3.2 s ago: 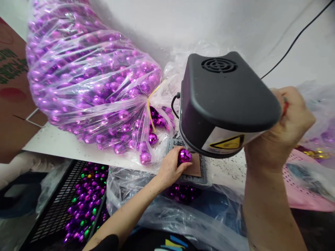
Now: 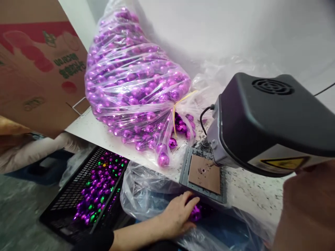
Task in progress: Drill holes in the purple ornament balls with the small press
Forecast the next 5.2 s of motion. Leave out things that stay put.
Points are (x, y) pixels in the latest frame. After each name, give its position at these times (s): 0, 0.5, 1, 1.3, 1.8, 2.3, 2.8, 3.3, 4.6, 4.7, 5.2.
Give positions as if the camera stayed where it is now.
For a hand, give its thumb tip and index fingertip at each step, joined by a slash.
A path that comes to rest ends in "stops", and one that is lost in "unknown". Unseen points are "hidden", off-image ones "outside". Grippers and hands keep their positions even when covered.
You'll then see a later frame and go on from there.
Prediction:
red-handled press lever: hidden hidden hidden outside outside outside outside outside (308, 215) (301, 214) (277, 200)
shiny purple ornament ball: hidden hidden hidden (175, 152) (184, 162) (191, 162) (198, 167) (205, 167) (207, 169) stops
left hand: (198, 231)/(201, 199) (168, 153)/(168, 154) (175, 151)/(180, 153) (170, 152)/(175, 149) (181, 155)/(189, 158) (191, 157)/(193, 160) (202, 172)/(198, 156) (209, 173)/(206, 161) (213, 175)/(213, 169) (213, 174)/(212, 168) (213, 174)/(212, 165)

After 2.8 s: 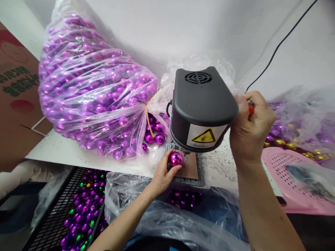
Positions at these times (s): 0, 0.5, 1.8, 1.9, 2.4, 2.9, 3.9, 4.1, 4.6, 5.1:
red-handled press lever: (251, 109) (250, 109) (243, 176) (240, 177) (227, 171) (243, 146) hidden hidden hidden hidden
shiny purple ornament ball: (176, 160) (182, 159) (185, 160) (184, 160) (184, 160) (185, 160) hidden hidden hidden hidden
shiny purple ornament ball: (160, 139) (160, 139) (160, 139) (160, 139) (160, 139) (160, 139) (160, 139) (160, 139) (159, 137) (172, 161)
left hand: (179, 164)/(175, 151) (187, 164)/(182, 153) (190, 164)/(189, 159) (190, 164)/(189, 158) (189, 164)/(188, 156) (189, 163)/(188, 155) (165, 216)/(168, 203) (160, 157)/(163, 157) (162, 141)/(159, 133) (174, 159)/(174, 155)
right hand: (238, 94)/(235, 113) (240, 92)/(235, 112) (224, 162)/(224, 163) (223, 164)/(221, 163) (221, 168)/(217, 163) (250, 132)/(235, 135) (236, 98)/(231, 114) (237, 97)/(235, 116) (237, 94)/(232, 114) (237, 92)/(230, 113)

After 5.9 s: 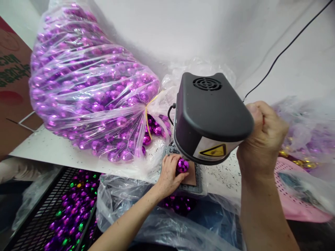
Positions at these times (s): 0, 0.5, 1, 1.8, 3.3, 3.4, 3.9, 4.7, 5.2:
red-handled press lever: hidden hidden (243, 186) (227, 182) hidden hidden hidden (260, 120) (258, 120)
shiny purple ornament ball: hidden hidden hidden hidden hidden hidden (148, 137) (172, 165) (184, 167)
left hand: (185, 171)/(183, 157) (188, 169)/(186, 161) (189, 170)/(185, 162) (188, 171)/(186, 162) (165, 215)/(167, 210) (165, 202)/(167, 197) (149, 141)/(149, 133) (176, 169)/(174, 156) (188, 173)/(186, 159)
right hand: (252, 102)/(239, 123) (254, 104)/(239, 124) (224, 172)/(226, 172) (218, 178)/(216, 172) unknown

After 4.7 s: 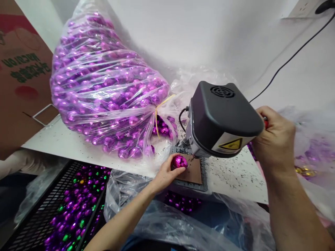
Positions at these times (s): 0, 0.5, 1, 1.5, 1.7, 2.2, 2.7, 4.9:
red-handled press lever: (265, 123) (264, 123) (265, 124) (268, 123) (267, 122) (273, 161) (254, 182) (267, 125)
shiny purple ornament ball: (180, 163) (190, 167) (189, 164) (189, 164) (190, 164) (190, 165) (190, 164) hidden
left hand: (184, 167)/(182, 155) (194, 173)/(192, 159) (195, 167)/(191, 158) (195, 167)/(192, 158) (193, 167)/(192, 159) (195, 169)/(193, 159) (196, 169)/(192, 160) (166, 141)/(170, 138)
right hand: (247, 114)/(247, 126) (248, 112)/(247, 125) (242, 114)/(243, 125) (244, 116)/(243, 124) (245, 116)/(247, 126) (253, 146)/(245, 151) (234, 168)/(234, 170) (248, 117)/(245, 123)

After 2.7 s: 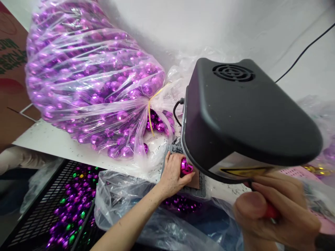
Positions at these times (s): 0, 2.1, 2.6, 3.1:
red-handled press lever: (269, 209) (299, 127) (299, 126) (294, 129)
large clear bag of purple ornaments: (92, 82) (92, 82) (90, 81) (94, 89)
left hand: (192, 172)/(189, 161) (161, 139)/(166, 135) (166, 132)/(165, 132) (157, 139)/(157, 129)
right hand: (240, 184)/(240, 187) (268, 114)/(262, 121) (265, 115)/(260, 120) (263, 115)/(259, 120)

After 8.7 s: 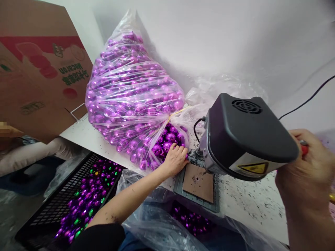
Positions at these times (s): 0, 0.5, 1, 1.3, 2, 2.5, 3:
shiny purple ornament ball: hidden (174, 154) (176, 167) (177, 178) (183, 172) (190, 174) (200, 176)
left hand: (189, 160)/(186, 153) (179, 157)/(177, 147) (171, 160)/(177, 159) (173, 170)/(181, 173) (181, 167)/(185, 165) (195, 176)/(189, 163) (204, 183)/(201, 169)

